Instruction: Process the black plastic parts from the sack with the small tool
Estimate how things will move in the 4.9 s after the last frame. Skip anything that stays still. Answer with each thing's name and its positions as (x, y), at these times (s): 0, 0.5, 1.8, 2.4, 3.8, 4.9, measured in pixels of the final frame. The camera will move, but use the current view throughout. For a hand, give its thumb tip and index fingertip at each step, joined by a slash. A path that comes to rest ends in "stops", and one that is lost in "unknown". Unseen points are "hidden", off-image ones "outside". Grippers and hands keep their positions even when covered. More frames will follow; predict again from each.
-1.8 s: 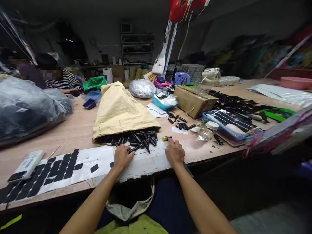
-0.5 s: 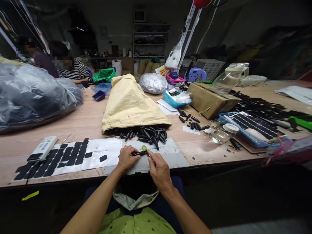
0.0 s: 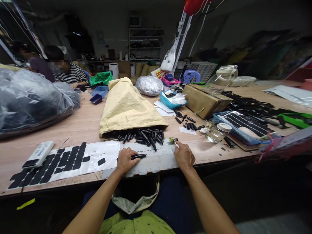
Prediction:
small hammer with yellow-green head: (174, 142) (176, 139) (176, 140) (149, 154) (177, 140) (177, 139)
black tapered plastic part: (138, 157) (145, 182) hidden hidden hidden hidden
left hand: (139, 159)/(138, 155) (140, 184)/(143, 179) (140, 156)/(140, 152) (140, 158)/(141, 155) (142, 159)/(142, 156) (130, 138)/(128, 139)
right hand: (178, 147)/(175, 142) (178, 145)/(177, 140) (178, 144)/(178, 140) (152, 160)/(149, 153) (180, 144)/(179, 140) (179, 145)/(179, 140)

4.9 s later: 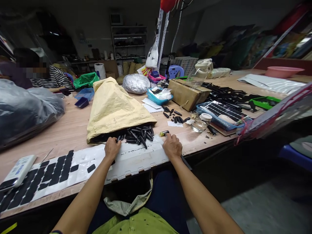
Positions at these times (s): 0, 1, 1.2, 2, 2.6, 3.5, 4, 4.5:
small hammer with yellow-green head: (165, 135) (157, 137) (134, 154) (145, 147) (162, 135) stops
black tapered plastic part: (118, 139) (132, 155) (129, 157) (132, 157) (133, 161) hidden hidden hidden
left hand: (119, 140)/(118, 141) (129, 159)/(130, 156) (130, 160)/(130, 156) (130, 160)/(129, 157) (131, 164)/(132, 161) (131, 190)/(132, 184) (124, 158)/(123, 158) (117, 148)/(116, 148)
right hand: (168, 140)/(167, 135) (159, 143)/(157, 137) (139, 159)/(135, 153) (149, 153)/(146, 146) (164, 140)/(164, 135) stops

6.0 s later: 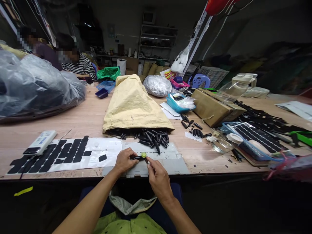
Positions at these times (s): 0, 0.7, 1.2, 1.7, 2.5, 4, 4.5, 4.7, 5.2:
small hammer with yellow-green head: (146, 159) (180, 145) (180, 144) (180, 144) (180, 144) (148, 156) (147, 153) (145, 157) (178, 146)
black tapered plastic part: (137, 157) (139, 158) (148, 190) hidden hidden hidden hidden hidden hidden
black tapered plastic part: hidden hidden hidden hidden (125, 134) (138, 157) stops
left hand: (137, 160)/(138, 157) (138, 160)/(140, 158) (145, 189)/(148, 187) unknown
right hand: (150, 164)/(146, 156) (183, 149)/(182, 144) (183, 148)/(182, 144) (182, 149)/(182, 144) (182, 149)/(182, 144) (152, 163)/(148, 156) (150, 161)/(146, 153) (151, 163)/(147, 155) (182, 152)/(180, 147)

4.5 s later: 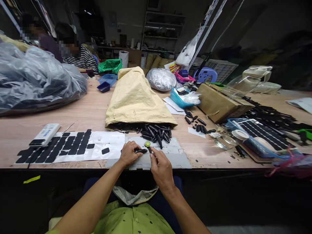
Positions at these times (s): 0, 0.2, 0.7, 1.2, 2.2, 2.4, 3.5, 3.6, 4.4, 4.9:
small hammer with yellow-green head: (149, 148) (147, 151) (180, 141) (179, 138) (179, 138) (180, 138) (151, 148) (148, 149) (164, 144) (179, 138)
black tapered plastic part: (141, 151) (140, 152) (141, 151) (143, 169) hidden hidden hidden hidden hidden hidden
black tapered plastic part: hidden hidden hidden hidden (114, 126) (116, 130) (140, 151) stops
left hand: (141, 153)/(141, 151) (141, 153)/(141, 150) (142, 153)/(141, 151) (142, 172)/(143, 168) (116, 129)/(115, 125) (116, 132)/(116, 129) (140, 153)/(140, 150) stops
right hand: (152, 155)/(148, 147) (153, 157)/(149, 150) (183, 147)/(181, 142) (181, 144)/(181, 139) (181, 143)/(182, 139) (181, 144)/(182, 139) (155, 155)/(151, 148) (152, 157)/(148, 149) (167, 151)/(165, 144) (182, 143)/(181, 138)

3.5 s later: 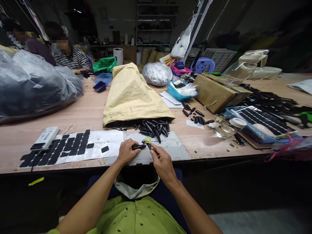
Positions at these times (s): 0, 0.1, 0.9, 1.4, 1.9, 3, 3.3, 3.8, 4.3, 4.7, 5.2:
small hammer with yellow-green head: (149, 143) (147, 144) (162, 138) (178, 131) (178, 131) (179, 130) (179, 130) (179, 130) (170, 131) (140, 148) (148, 145)
black tapered plastic part: (139, 147) (139, 147) (139, 147) (139, 147) (140, 165) hidden hidden hidden hidden hidden hidden
black tapered plastic part: hidden hidden hidden hidden hidden (146, 133) (146, 134) (141, 146) stops
left hand: (139, 149)/(139, 146) (139, 149)/(139, 146) (139, 149)/(139, 146) (141, 149)/(140, 146) (141, 168)/(141, 164) (144, 135)/(144, 131) (144, 135)/(144, 133) (140, 148)/(140, 145) stops
right hand: (153, 150)/(150, 143) (150, 151)/(146, 145) (165, 144)/(163, 138) (181, 136)/(180, 132) (179, 136)/(180, 132) (180, 136)/(180, 132) (179, 136)/(180, 132) (179, 136)/(180, 132) (170, 138)/(169, 132) (145, 154)/(141, 146) (152, 152)/(149, 145)

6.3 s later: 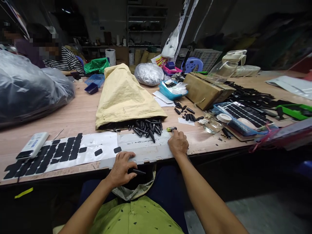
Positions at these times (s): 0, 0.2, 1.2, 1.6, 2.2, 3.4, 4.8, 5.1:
small hammer with yellow-green head: (172, 131) (172, 131) (173, 130) (169, 129) (138, 144) (172, 131) stops
left hand: (135, 175)/(137, 169) (139, 169)/(139, 164) (135, 147)/(134, 145) (135, 147)/(134, 144) (135, 147)/(135, 144) (136, 153)/(136, 150) (138, 147)/(139, 144) (135, 147)/(134, 142)
right hand: (174, 136)/(174, 131) (174, 136)/(174, 131) (175, 136)/(174, 131) (171, 136)/(171, 130) (143, 149)/(139, 144) (174, 136)/(174, 131) stops

